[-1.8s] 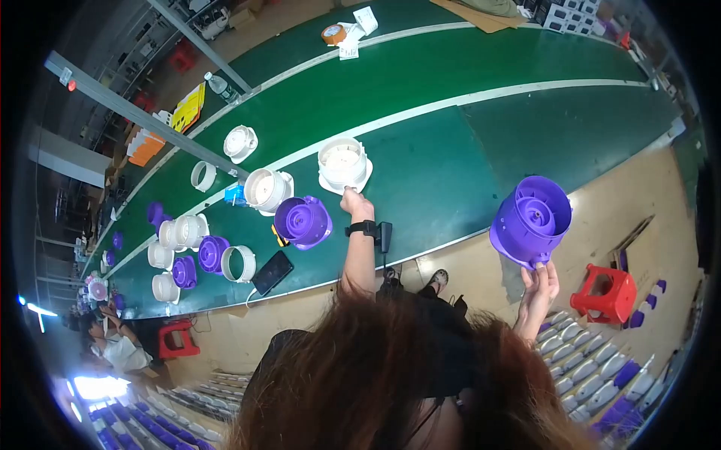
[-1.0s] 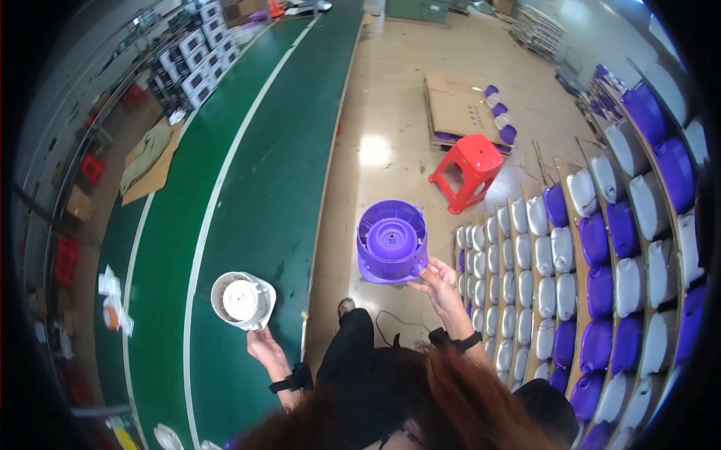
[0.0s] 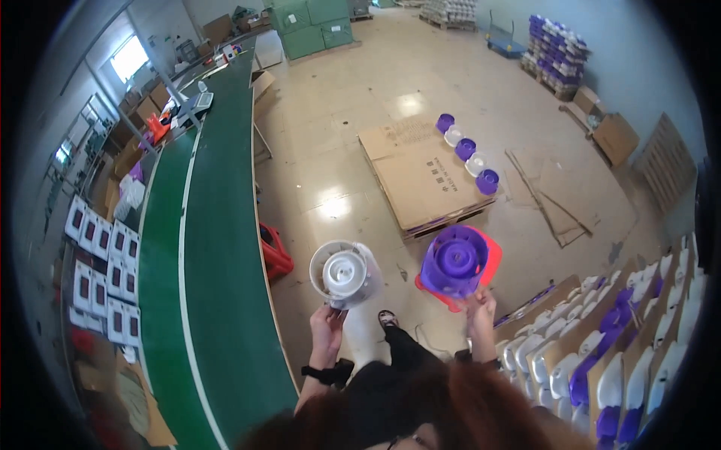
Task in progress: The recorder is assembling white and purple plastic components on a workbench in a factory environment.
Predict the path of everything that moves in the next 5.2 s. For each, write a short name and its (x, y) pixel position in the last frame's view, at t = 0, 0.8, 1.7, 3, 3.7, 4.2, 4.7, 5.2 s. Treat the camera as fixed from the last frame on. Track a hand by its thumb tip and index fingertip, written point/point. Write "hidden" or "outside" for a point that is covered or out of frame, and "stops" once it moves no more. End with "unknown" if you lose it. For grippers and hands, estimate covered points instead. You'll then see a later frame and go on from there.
white plastic housing with ring: (345, 273) (312, 91) (358, 41) (434, 105) (433, 114) stops
purple plastic housing with ring: (455, 261) (392, 91) (380, 62) (417, 117) stops
left hand: (327, 305)/(332, 305) (300, 119)/(304, 119) (348, 56)/(349, 58) (432, 110)/(432, 113) (434, 117)/(434, 119) (434, 116)/(434, 118) (428, 111)/(428, 112) (394, 89)/(393, 91)
right hand: (470, 290)/(471, 284) (398, 108)/(402, 105) (378, 81)/(383, 81) (405, 134)/(412, 136) (409, 134)/(415, 135) (408, 136)/(411, 138) (396, 123)/(395, 125) (336, 95)/(337, 99)

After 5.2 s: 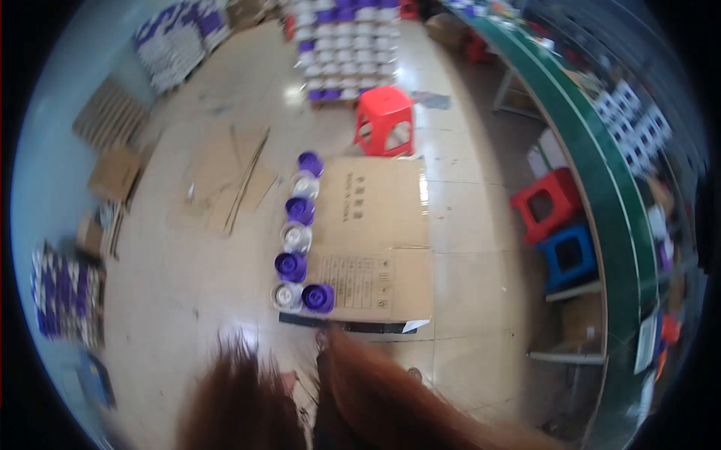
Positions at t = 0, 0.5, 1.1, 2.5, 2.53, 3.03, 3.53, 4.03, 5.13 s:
white plastic base: hidden hidden (502, 25) (502, 25) (502, 25) (502, 25) (502, 25) (506, 33) (474, 27)
left hand: (316, 381)/(319, 382) (410, 331)/(406, 341) (489, 193)/(489, 203) (422, 55)/(423, 56) (420, 52)/(422, 54) (406, 39)/(407, 40) (441, 13)/(441, 16) (452, 21)/(447, 17) (455, 20)/(450, 15)
right hand: (427, 413)/(424, 410) (505, 338)/(500, 336) (570, 199)/(566, 197) (495, 49)/(492, 50) (493, 45)/(490, 46) (477, 27)/(475, 28) (503, 26)/(505, 28) (500, 35)/(505, 36) (493, 28)/(494, 29)

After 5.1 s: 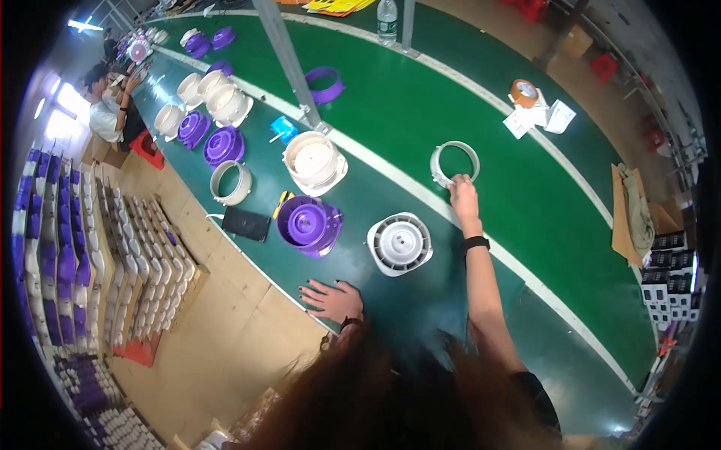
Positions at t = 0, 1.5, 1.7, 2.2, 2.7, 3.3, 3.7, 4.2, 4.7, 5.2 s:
white plastic base: (400, 243) (396, 241) (390, 237) (367, 229) (349, 225) stops
white plastic ring: (455, 164) (396, 241) (391, 235) (366, 226) (350, 224) stops
purple plastic ring: (322, 85) (322, 85) (322, 85) (322, 85) (322, 85) (342, 115) (349, 137) (171, 255) (153, 163) (195, 143)
right hand: (451, 187)/(453, 181) (406, 270)/(433, 234) (396, 266)/(423, 229) (368, 261)/(400, 231) (423, 212)/(427, 186) (364, 136)/(370, 127) (392, 147)/(400, 144) (276, 271)/(276, 265) (192, 184)/(193, 177) (227, 153)/(243, 143)

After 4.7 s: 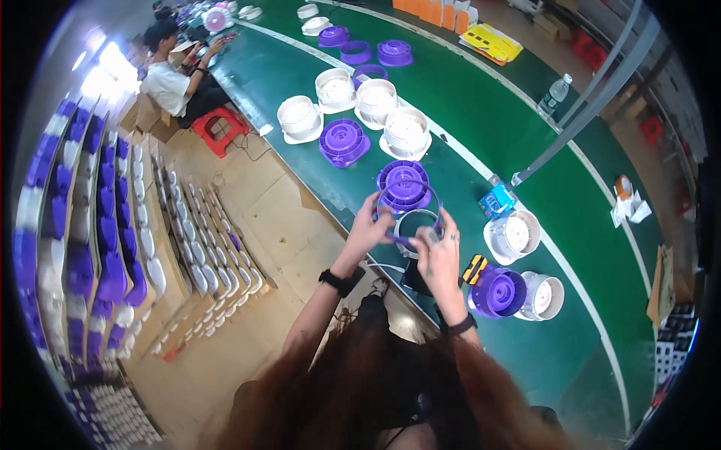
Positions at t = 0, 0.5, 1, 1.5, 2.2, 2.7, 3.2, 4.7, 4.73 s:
white plastic base: (540, 296) (540, 296) (540, 296) (540, 296) (540, 296) (540, 296) (540, 296) (521, 286) (522, 285)
white plastic ring: (544, 297) (544, 297) (544, 297) (544, 297) (544, 297) (544, 297) (544, 297) (526, 286) (527, 285)
purple plastic ring: (408, 211) (405, 177) (403, 173) (404, 171) (403, 173) (401, 172) (386, 159) (477, 280) (479, 281)
purple plastic base: (403, 184) (407, 187) (406, 186) (409, 186) (407, 188) (405, 187) (388, 174) (458, 273) (459, 274)
left hand: (390, 209)/(385, 195) (388, 174)/(386, 166) (390, 170)/(392, 163) (392, 170)/(392, 164) (392, 172)/(393, 165) (392, 164)/(393, 169) (358, 162)/(364, 159) (426, 275)/(436, 270) (429, 277)/(439, 271)
right hand: (421, 240)/(425, 232) (421, 193)/(435, 185) (428, 193)/(435, 184) (429, 194)/(436, 184) (428, 196)/(436, 192) (432, 185)/(434, 192) (413, 171)/(415, 172) (524, 316)/(529, 316) (524, 316)/(528, 317)

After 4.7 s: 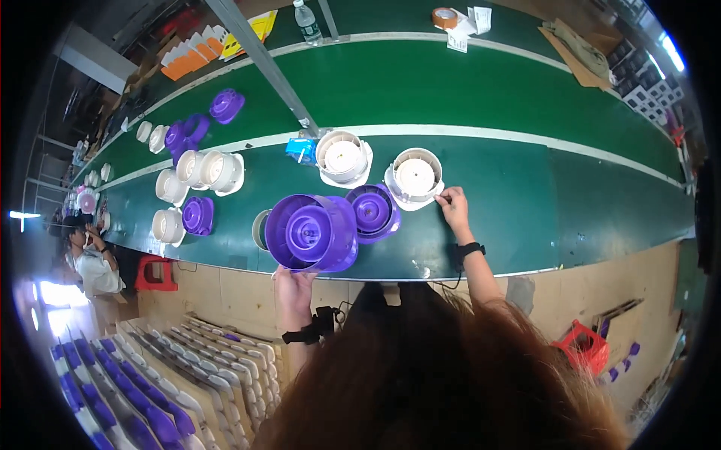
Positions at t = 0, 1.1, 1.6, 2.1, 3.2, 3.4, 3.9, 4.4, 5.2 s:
white plastic base: (415, 178) (493, 246) (602, 310) (643, 324) (657, 330) (656, 331) (637, 341) (620, 349) (621, 354)
white plastic ring: (417, 173) (496, 242) (606, 307) (645, 326) (657, 332) (657, 332) (637, 342) (620, 350) (621, 354)
purple plastic ring: (305, 232) (467, 239) (616, 262) (668, 272) (679, 296) (674, 306) (649, 331) (631, 344) (628, 348)
purple plastic base: (313, 233) (471, 244) (614, 265) (666, 274) (678, 295) (674, 306) (649, 331) (631, 344) (628, 348)
left hand: (287, 258)/(293, 246) (421, 235)/(433, 223) (586, 250)/(591, 246) (657, 252)/(655, 255) (676, 283)/(675, 285) (672, 296)/(671, 298) (648, 324)/(647, 325) (631, 336)/(629, 338) (628, 339)/(627, 339)
right hand: (437, 200)/(442, 197) (502, 267)/(499, 262) (592, 330)/(592, 323) (629, 339)/(631, 337) (652, 326)/(650, 330) (652, 326)/(649, 330) (634, 336)/(629, 339) (618, 341)/(613, 346) (617, 348)/(613, 352)

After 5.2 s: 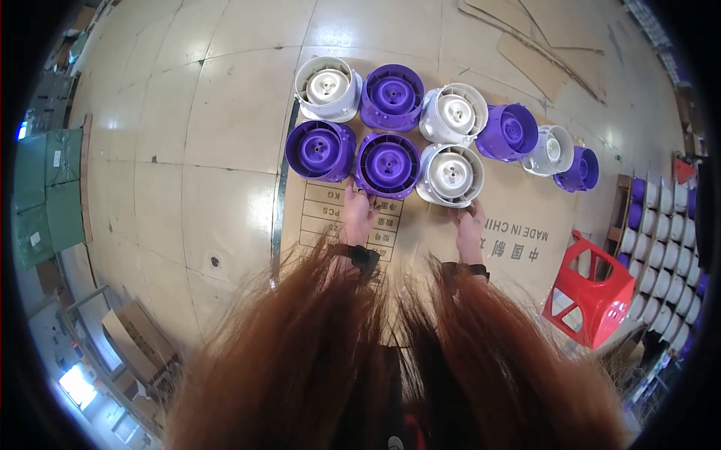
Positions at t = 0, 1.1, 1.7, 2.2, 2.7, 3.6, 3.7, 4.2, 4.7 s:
purple plastic base: (388, 165) (387, 161) (374, 159) (374, 159) (374, 159) hidden hidden hidden hidden
left hand: (367, 193)/(353, 177) (363, 186)/(359, 177) (322, 243)/(326, 232) (237, 369)/(248, 350) outside/(461, 436) (599, 388)/(596, 385) (614, 384)/(610, 380) (621, 382)/(617, 381) (635, 375)/(632, 374)
right hand: (460, 206)/(470, 194) (457, 204)/(459, 196) (461, 250)/(472, 237) (519, 440)/(537, 422) outside outside outside outside (609, 444)/(610, 442)

